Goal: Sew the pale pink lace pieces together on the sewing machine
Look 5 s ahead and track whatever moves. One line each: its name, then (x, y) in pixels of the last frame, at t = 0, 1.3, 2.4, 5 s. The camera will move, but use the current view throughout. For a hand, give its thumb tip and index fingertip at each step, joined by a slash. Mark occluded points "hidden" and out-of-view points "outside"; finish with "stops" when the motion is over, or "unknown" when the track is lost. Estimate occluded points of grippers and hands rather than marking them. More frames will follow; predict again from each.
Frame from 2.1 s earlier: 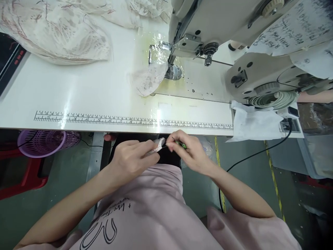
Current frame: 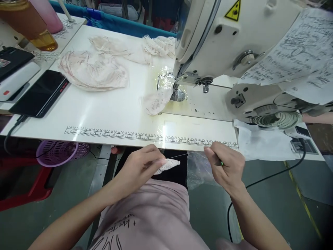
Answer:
green thread snips: (220, 162) (299, 150) (181, 160) (207, 104)
pale pink lace piece: (165, 165) (139, 165) (157, 167) (129, 132)
left hand: (166, 160)/(167, 169) (148, 166)/(143, 173) (163, 165)/(169, 153) (161, 96)/(163, 90)
right hand: (204, 149)/(214, 164) (268, 155)/(259, 150) (161, 161)/(160, 159) (205, 104)/(201, 99)

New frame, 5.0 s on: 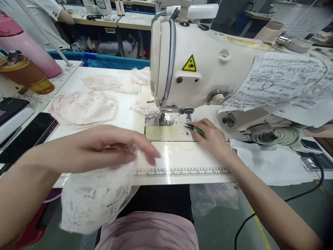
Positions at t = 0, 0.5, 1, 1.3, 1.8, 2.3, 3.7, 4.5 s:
green thread snips: (196, 129) (203, 125) stops
pale pink lace piece: (99, 191) (149, 153) (151, 150) (156, 149) (158, 144) (159, 143) (156, 128) (157, 127)
left hand: (137, 140)/(144, 128) (156, 135)/(164, 126) (154, 126)/(157, 123) (162, 138)/(163, 128) (162, 132)/(164, 123) (162, 131)/(163, 122) (161, 150)/(162, 144) (158, 133)/(159, 137)
right hand: (194, 130)/(190, 123) (170, 140)/(169, 122) (172, 128)/(166, 124) (173, 127)/(166, 126) (174, 127)/(166, 122) (173, 125)/(165, 121) (181, 127)/(170, 130) (170, 137)/(168, 137)

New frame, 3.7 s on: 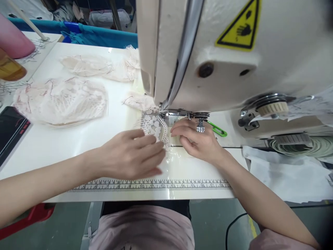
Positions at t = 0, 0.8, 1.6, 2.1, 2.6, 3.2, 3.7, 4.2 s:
pale pink lace piece: (154, 133) (155, 132) (153, 127) (153, 125) (150, 122) stops
left hand: (158, 164)/(160, 156) (155, 141)/(157, 145) (155, 143)/(161, 139) (156, 141)/(163, 137) (151, 139)/(159, 137) (148, 133)/(153, 134) (151, 132)/(157, 129) (155, 136)/(163, 126)
right hand: (186, 133)/(172, 135) (171, 145)/(169, 144) (170, 139)/(163, 139) (172, 136)/(167, 138) (167, 138)/(161, 139) (165, 135)/(157, 136) (169, 131)/(162, 133) (169, 129)/(165, 127)

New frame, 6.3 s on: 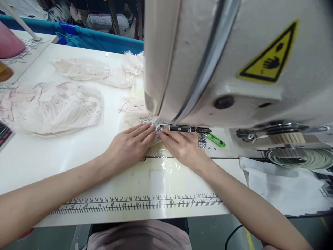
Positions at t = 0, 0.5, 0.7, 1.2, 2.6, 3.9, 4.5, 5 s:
pale pink lace piece: (146, 123) (143, 123) (143, 122) (144, 121) (152, 126) (148, 123) stops
right hand: (171, 139)/(160, 134) (161, 141)/(159, 135) (164, 141)/(159, 139) (165, 140)/(159, 139) (171, 136)/(165, 133) (162, 143)/(160, 136) (159, 147)/(158, 139) (161, 145)/(159, 138)

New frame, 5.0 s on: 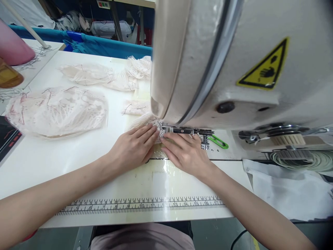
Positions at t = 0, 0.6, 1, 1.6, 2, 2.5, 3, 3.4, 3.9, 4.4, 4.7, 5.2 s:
left hand: (155, 144)/(159, 134) (157, 145)/(160, 136) (157, 145)/(165, 137) (159, 145)/(165, 137) (159, 145)/(164, 135) (160, 143)/(165, 133) (158, 145)/(164, 136) (160, 145)/(165, 135) (159, 142)/(163, 132) (159, 142)/(163, 133) stops
right hand: (164, 147)/(162, 140) (167, 144)/(166, 139) (168, 144)/(167, 139) (175, 147)/(166, 140) (176, 144)/(167, 138) (176, 142)/(168, 136) (176, 142)/(167, 135) (176, 142)/(167, 134) (174, 143)/(165, 135) stops

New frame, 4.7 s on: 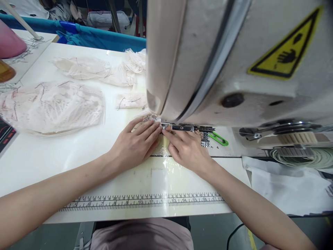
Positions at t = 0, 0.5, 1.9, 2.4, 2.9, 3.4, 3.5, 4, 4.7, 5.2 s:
pale pink lace piece: (53, 108) (53, 108) (53, 108) (53, 108) (53, 108) (45, 105) (45, 105) (60, 107) (54, 104) (57, 107)
left hand: (158, 140)/(164, 129) (157, 141)/(163, 132) (158, 140)/(161, 127) (158, 144)/(162, 130) (78, 114)/(85, 109) (88, 123)/(95, 110) (84, 124)/(95, 109) (55, 100)/(42, 100) (8, 95)/outside (39, 90)/(46, 101)
right hand: (174, 139)/(164, 131) (173, 139)/(163, 132) (176, 137)/(164, 132) (177, 134)/(172, 130) (176, 134)/(172, 129) (177, 133)/(174, 134) (177, 133)/(174, 134) (177, 133)/(174, 133) (179, 132)/(176, 134) (179, 132)/(177, 132)

